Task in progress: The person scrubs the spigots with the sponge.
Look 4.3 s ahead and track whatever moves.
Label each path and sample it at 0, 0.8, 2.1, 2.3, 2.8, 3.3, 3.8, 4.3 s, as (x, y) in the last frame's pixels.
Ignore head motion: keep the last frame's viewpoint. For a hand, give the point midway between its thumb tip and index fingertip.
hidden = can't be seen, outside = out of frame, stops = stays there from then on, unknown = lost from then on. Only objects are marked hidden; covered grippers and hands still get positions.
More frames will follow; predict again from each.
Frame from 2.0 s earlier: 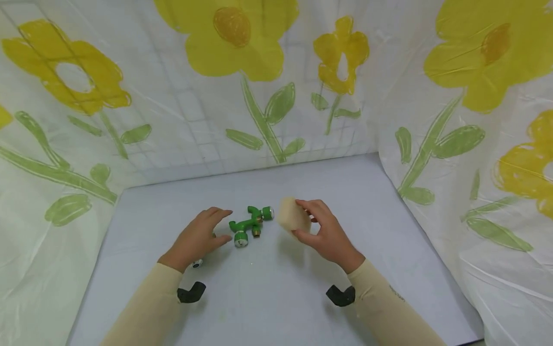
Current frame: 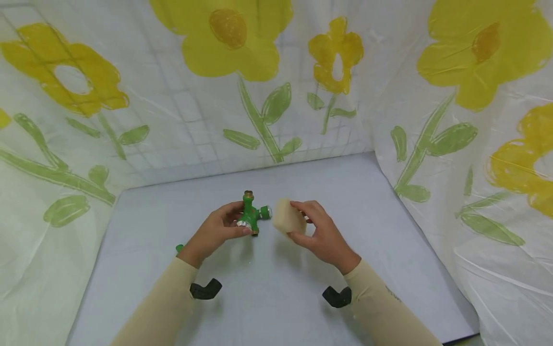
beige sponge: (288, 218) (270, 207) (272, 202) (266, 221) (267, 210) (271, 205) (271, 209) (267, 220)
green spigot: (249, 215) (261, 233) (263, 227) (248, 213) (254, 219) (262, 228) (262, 228) (251, 216)
left hand: (245, 217) (257, 229) (259, 228) (248, 215) (252, 218) (259, 225) (259, 225) (251, 218)
right hand: (286, 219) (268, 208) (269, 201) (262, 216) (264, 209) (269, 205) (269, 207) (264, 218)

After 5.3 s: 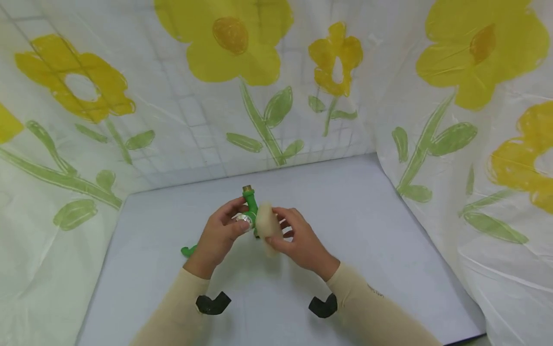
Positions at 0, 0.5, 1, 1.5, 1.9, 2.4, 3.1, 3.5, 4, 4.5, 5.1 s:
beige sponge: (268, 226) (267, 214) (268, 214) (269, 215) (267, 221) (268, 219) (276, 211) (268, 222) (268, 219) (270, 211) (275, 208)
green spigot: (249, 211) (254, 223) (254, 220) (250, 213) (247, 223) (246, 227) (253, 226) (246, 226) (248, 230) (254, 230) (257, 228)
left hand: (246, 211) (250, 215) (251, 217) (246, 215) (253, 223) (256, 223) (255, 223) (255, 227) stops
right hand: (265, 223) (265, 215) (266, 212) (267, 215) (266, 222) (266, 220) (273, 214) (267, 221) (267, 220) (268, 214) (271, 210)

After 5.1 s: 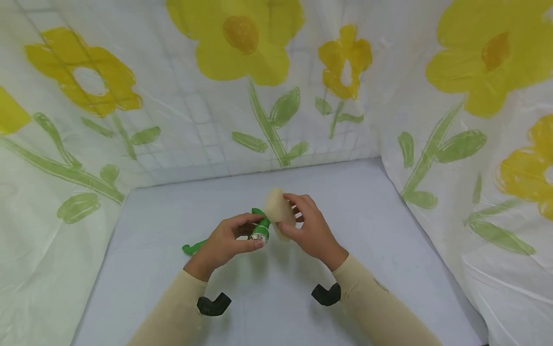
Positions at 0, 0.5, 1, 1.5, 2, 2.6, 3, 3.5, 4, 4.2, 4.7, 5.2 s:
beige sponge: (279, 210) (275, 215) (271, 218) (272, 216) (271, 217) (267, 226) (272, 220) (273, 224) (275, 224) (275, 223) stops
left hand: (259, 230) (260, 234) (258, 228) (258, 226) (256, 224) (255, 219) (259, 223) (257, 226) (256, 225) (255, 226) (253, 226) (250, 218)
right hand: (275, 211) (272, 217) (270, 219) (270, 216) (269, 215) (266, 224) (269, 222) (271, 224) (271, 224) (273, 224) stops

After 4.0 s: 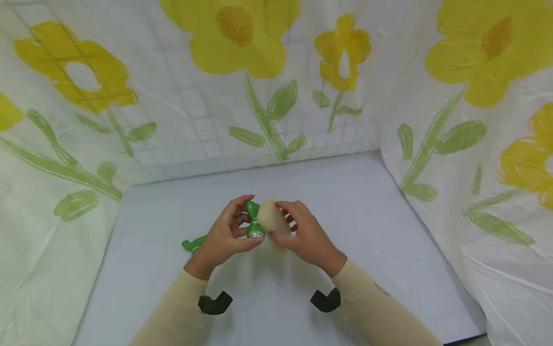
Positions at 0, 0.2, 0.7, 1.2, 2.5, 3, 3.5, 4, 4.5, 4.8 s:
beige sponge: (273, 219) (274, 218) (272, 217) (275, 215) (275, 216) (268, 226) (264, 224) (263, 216) (267, 216) (268, 233)
green spigot: (254, 220) (255, 221) (253, 219) (252, 215) (249, 209) (245, 209) (247, 208) (248, 221) (257, 230) (250, 211)
left hand: (254, 220) (253, 221) (252, 221) (249, 213) (245, 207) (244, 210) (244, 211) (252, 218) (257, 216) (249, 210)

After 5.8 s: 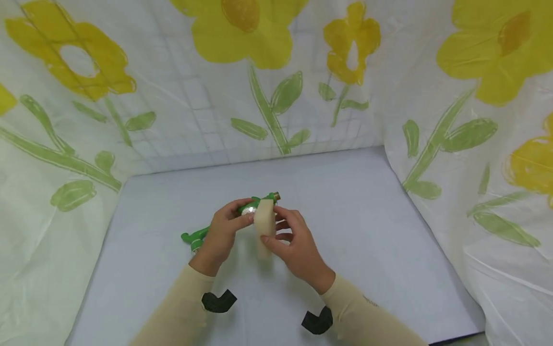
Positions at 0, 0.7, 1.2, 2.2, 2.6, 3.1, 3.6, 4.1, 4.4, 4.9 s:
beige sponge: (264, 225) (265, 225) (266, 233) (275, 221) (278, 216) (273, 221) (271, 220) (269, 219) stops
green spigot: (255, 205) (258, 202) (251, 209) (253, 211) (249, 210) (243, 212) (241, 211) (243, 212) (236, 211) (183, 215)
left hand: (254, 211) (255, 206) (255, 214) (251, 214) (253, 213) (245, 211) (245, 209) (245, 210) (238, 209) (178, 209)
right hand: (263, 221) (264, 219) (264, 225) (273, 215) (277, 215) (272, 219) (271, 219) (270, 217) (268, 218) (266, 220)

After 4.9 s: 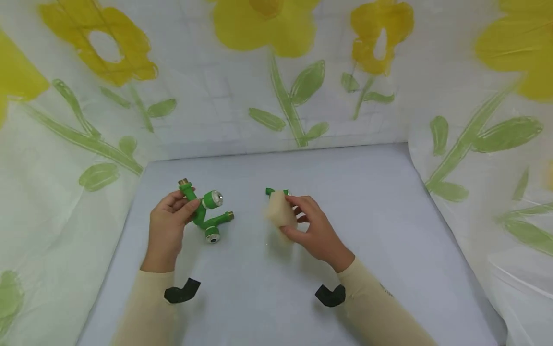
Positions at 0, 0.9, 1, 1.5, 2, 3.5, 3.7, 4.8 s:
beige sponge: (280, 213) (305, 204) (307, 204) (330, 205) (337, 212) (341, 219) (337, 215) (295, 193)
green spigot: (199, 204) (173, 247) stops
left hand: (194, 197) (167, 243) (167, 243) (170, 208) (256, 202) (278, 205) (275, 193) (274, 198)
right hand: (280, 214) (303, 202) (306, 202) (330, 203) (336, 209) (339, 215) (335, 212) (291, 192)

